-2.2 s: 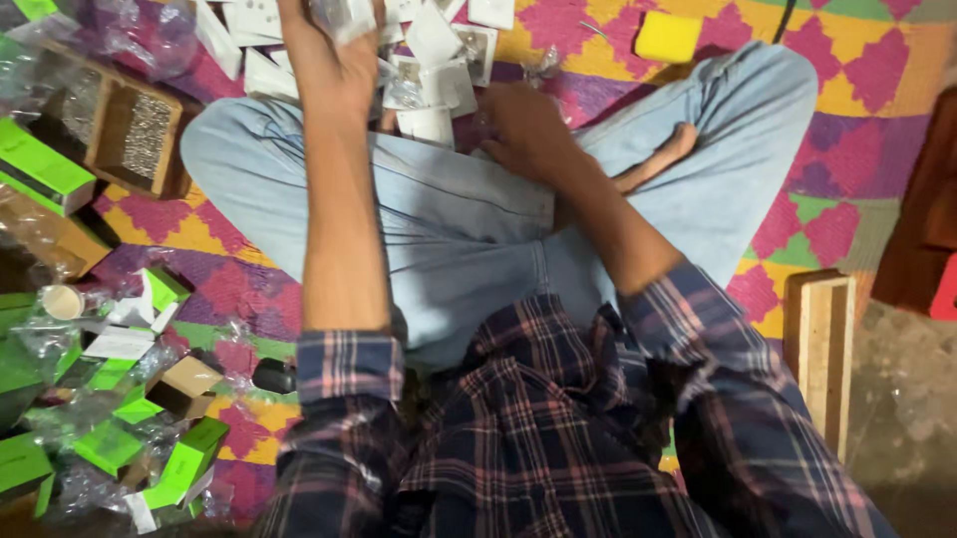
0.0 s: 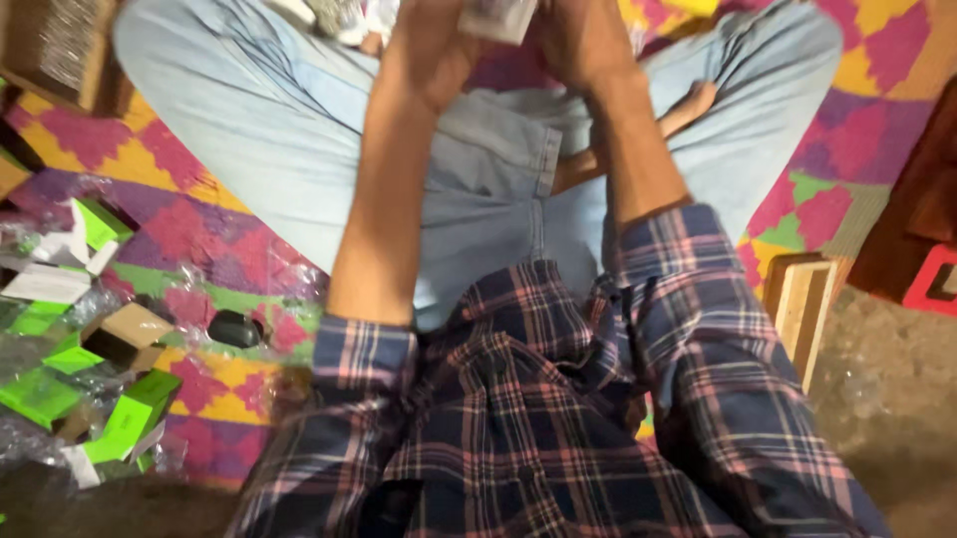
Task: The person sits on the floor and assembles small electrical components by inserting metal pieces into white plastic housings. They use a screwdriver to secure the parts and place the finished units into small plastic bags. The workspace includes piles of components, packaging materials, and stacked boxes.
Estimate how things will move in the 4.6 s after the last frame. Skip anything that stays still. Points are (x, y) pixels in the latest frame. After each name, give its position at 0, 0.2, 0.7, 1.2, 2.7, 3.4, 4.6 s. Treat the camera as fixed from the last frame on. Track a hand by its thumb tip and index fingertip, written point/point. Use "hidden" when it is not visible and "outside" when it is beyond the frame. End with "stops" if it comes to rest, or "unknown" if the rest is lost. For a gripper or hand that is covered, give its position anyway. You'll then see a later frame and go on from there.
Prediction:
white square socket: hidden outside (486, 48) (493, 84) (490, 100) (478, 56) (498, 45)
small screwdriver: hidden outside (556, 76) (559, 92) (551, 102) (578, 74) (574, 94)
small clear plastic bag: hidden outside (492, 46) (497, 84) (492, 101) (480, 59) (500, 46)
right hand: (553, 29)/(571, 8) outside (540, 80)/(554, 55) (555, 107)/(556, 87) (554, 110)/(549, 97) (572, 90)/(570, 66) (567, 114)/(571, 86)

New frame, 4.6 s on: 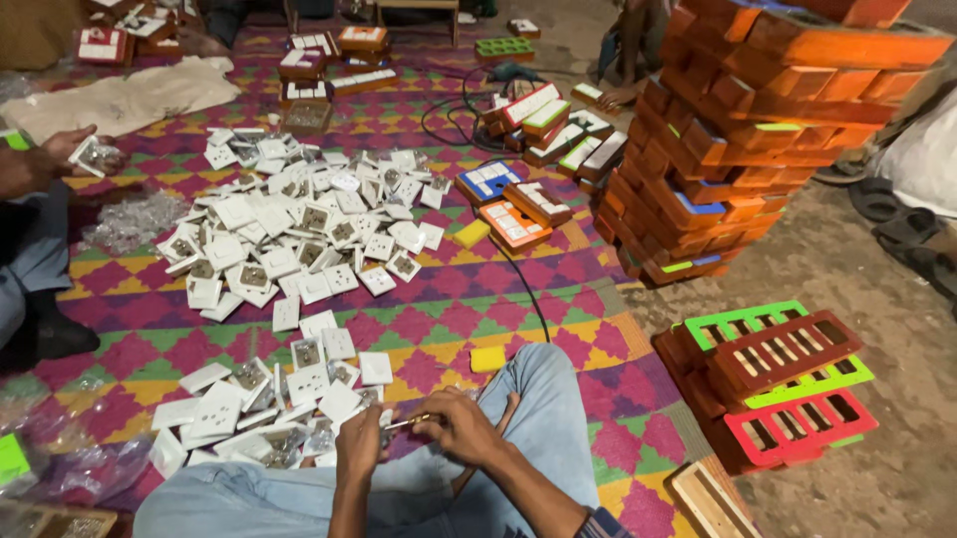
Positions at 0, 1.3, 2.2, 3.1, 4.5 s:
white square socket: (383, 429) (381, 429) (373, 410) (413, 402) (420, 416)
small screwdriver: (416, 420) (421, 413) hidden (440, 404) (441, 413)
small clear plastic bag: (384, 429) (385, 429) (373, 410) (414, 399) (423, 411)
left hand: (375, 404)/(392, 406) (385, 410)/(391, 398) (354, 399)/(357, 386) (385, 378)/(415, 385) (403, 385)/(416, 390)
right hand: (416, 431)/(412, 417) (424, 415)/(418, 407) (382, 449)/(377, 441) (416, 423)/(424, 394) (423, 431)/(429, 410)

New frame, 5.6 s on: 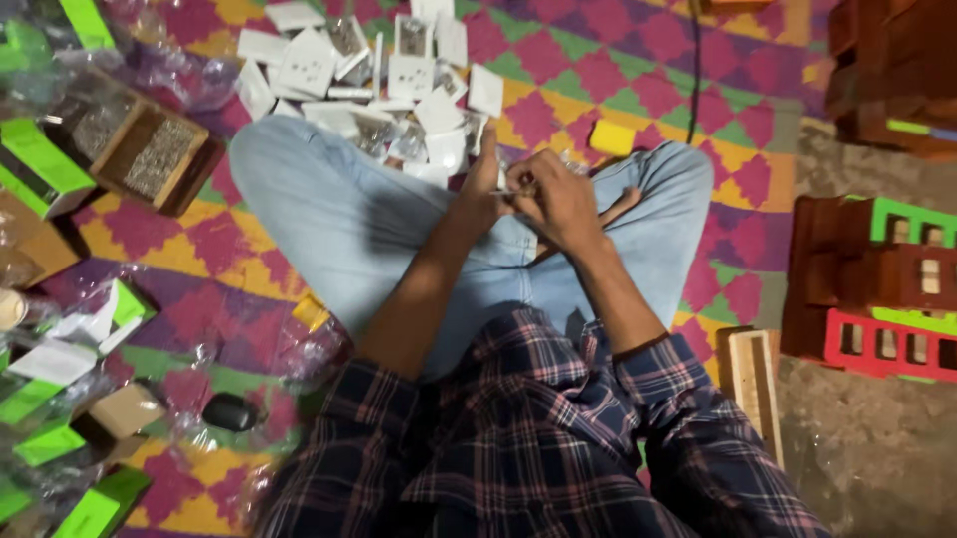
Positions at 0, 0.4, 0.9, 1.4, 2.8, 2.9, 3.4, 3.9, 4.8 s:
white square socket: (501, 178) (512, 177) (541, 189) (540, 196) (524, 182) (522, 182) (515, 188) (494, 168) (527, 195)
small screwdriver: (523, 185) (532, 196) (598, 152) (585, 152) (571, 173) (572, 169) (575, 179) (582, 165) (628, 148)
small clear plastic bag: (504, 172) (517, 172) (549, 184) (544, 188) (536, 178) (536, 177) (537, 177) (565, 171) (585, 162)
left hand: (485, 129)/(510, 153) (510, 128)/(534, 169) (554, 157)/(572, 178) (556, 195)/(569, 186) (537, 150)/(544, 165) (541, 152)/(544, 170) (513, 141)/(524, 176) (491, 147)/(505, 146) (542, 167)/(541, 186)
right hand: (511, 196)/(517, 178) (524, 193)/(533, 181) (588, 156)/(594, 151) (572, 153)/(578, 147) (549, 173)/(555, 157) (551, 171)/(559, 154) (553, 171)/(559, 165) (550, 173)/(575, 146) (602, 143)/(609, 142)

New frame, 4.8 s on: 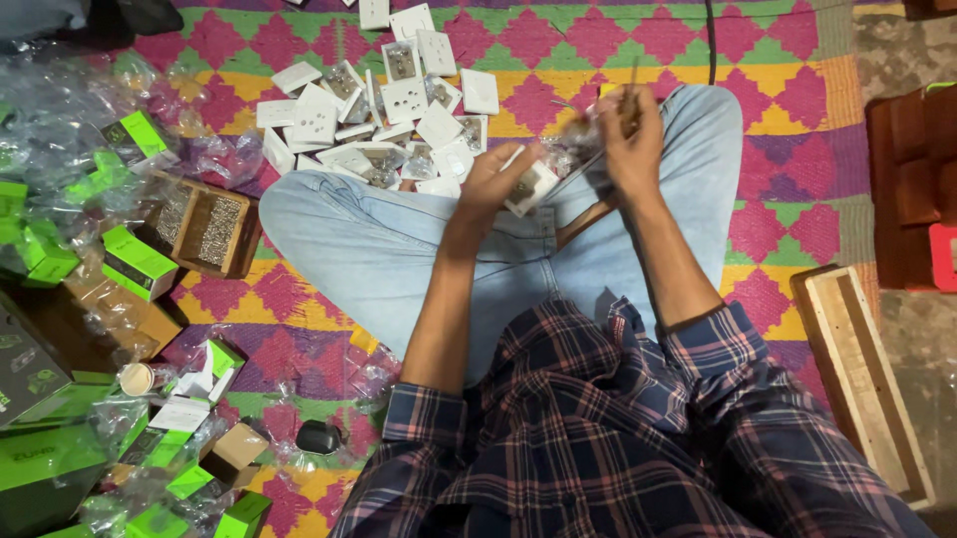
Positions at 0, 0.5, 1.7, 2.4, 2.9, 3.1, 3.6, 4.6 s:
white square socket: (528, 182) (538, 182) hidden (502, 156) (550, 159) (549, 149) outside outside
white square socket: (453, 158) (453, 158) (453, 158) (453, 158) hidden hidden hidden (464, 119)
small screwdriver: (630, 105) (585, 151) (511, 142) (542, 148) (566, 127) (577, 120) (576, 110) (546, 124)
left hand: (532, 152)/(540, 170) (540, 148)/(531, 178) (528, 151)/(531, 125) (499, 152)/(490, 119) (499, 138)/(478, 123) (495, 140)/(465, 120) (462, 135)/(450, 123) (436, 105)/(461, 84)
right hand: (599, 107)/(608, 104) (553, 156)/(561, 151) (474, 139)/(473, 129) (511, 151)/(521, 159) (543, 153)/(557, 152) (553, 130)/(569, 126) (554, 105)/(552, 110) (527, 132)/(531, 112)

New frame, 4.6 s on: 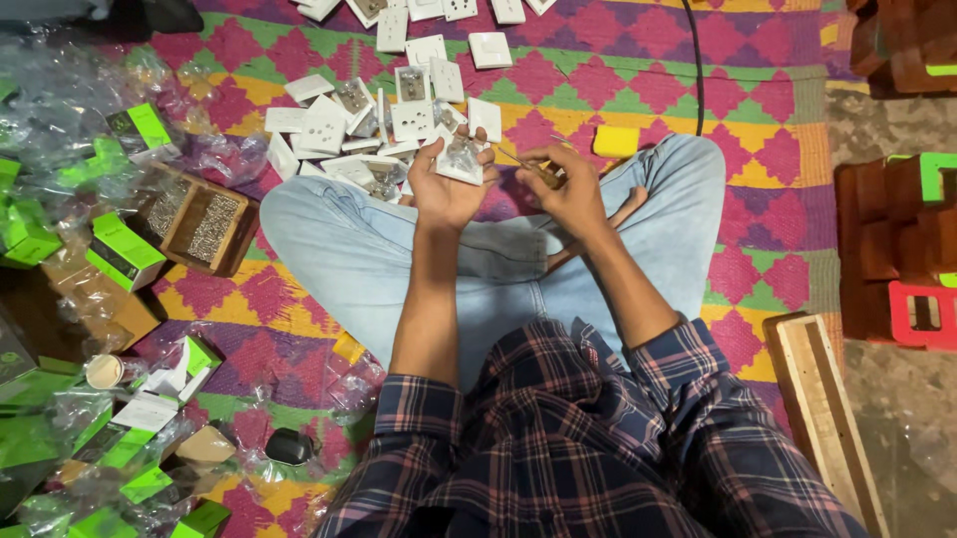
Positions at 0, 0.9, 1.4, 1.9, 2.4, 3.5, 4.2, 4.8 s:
white square socket: (462, 158) (502, 170) (483, 174) (472, 177) (469, 185) (465, 185) (452, 173) (480, 190)
small screwdriver: (538, 170) (537, 177) (538, 181) (531, 182) (513, 196) (521, 202) (529, 205) (536, 209)
small clear plastic bag: (464, 154) (507, 167) (486, 172) (474, 175) (467, 183) (466, 182) (453, 173) (485, 190)
left hand: (437, 144)/(462, 127) (486, 173)/(479, 131) (463, 167)/(480, 133) (455, 153)/(458, 130) (454, 157)/(452, 135) (451, 178)/(445, 162) (459, 149)/(462, 154) (461, 155)/(478, 159)
right hand: (520, 176)/(525, 158) (502, 194)/(524, 151) (515, 182)/(525, 168) (517, 182)/(518, 169) (499, 197)/(502, 192) (503, 202)/(502, 201) (494, 207)/(490, 212) (524, 182)/(520, 193)

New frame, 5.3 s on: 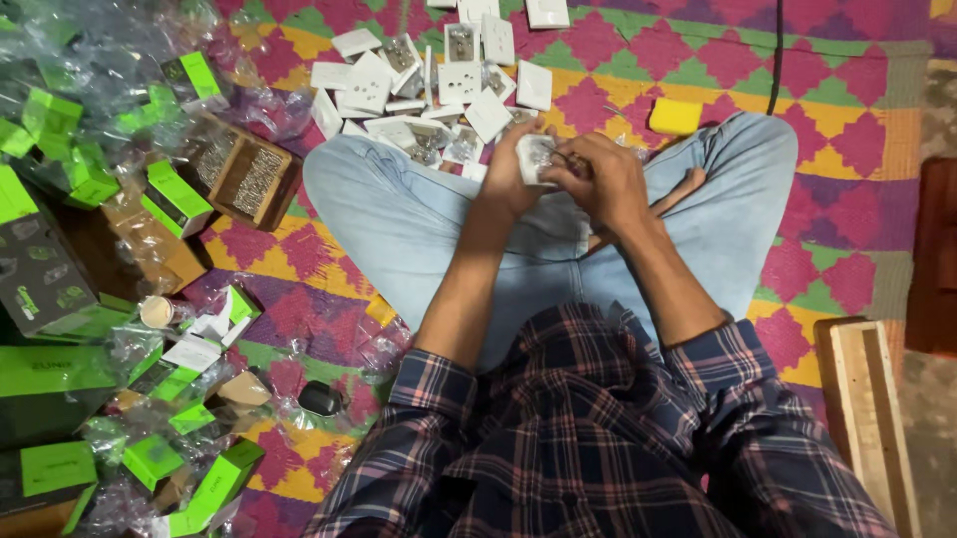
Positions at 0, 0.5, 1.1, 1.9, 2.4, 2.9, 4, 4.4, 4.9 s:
white square socket: (538, 158) (553, 162) (557, 175) (583, 159) (597, 161) (576, 157) (560, 156) (572, 179) (225, 259)
small screwdriver: (573, 164) (588, 164) (579, 158) (664, 115) (697, 111) (628, 137) (695, 115) (608, 120) (647, 118)
small clear plastic bag: (543, 155) (560, 150) (565, 160) (620, 145) (638, 133) (620, 133) (644, 139) hidden hidden
left hand: (533, 117)/(550, 127) (547, 129)/(574, 139) (552, 155)/(570, 153) (577, 170)/(592, 154) (570, 152)/(592, 145) (558, 150)/(571, 137) (542, 143)/(553, 139) (586, 137)/(598, 136) (201, 254)/(186, 243)
right hand: (550, 178)/(562, 153) (567, 168)/(570, 152) (564, 169)/(563, 144) (652, 116)/(651, 116) (680, 106)/(678, 111) (596, 141)/(611, 119) (663, 112)/(666, 110) (590, 132)/(593, 119) (687, 71)/(644, 96)

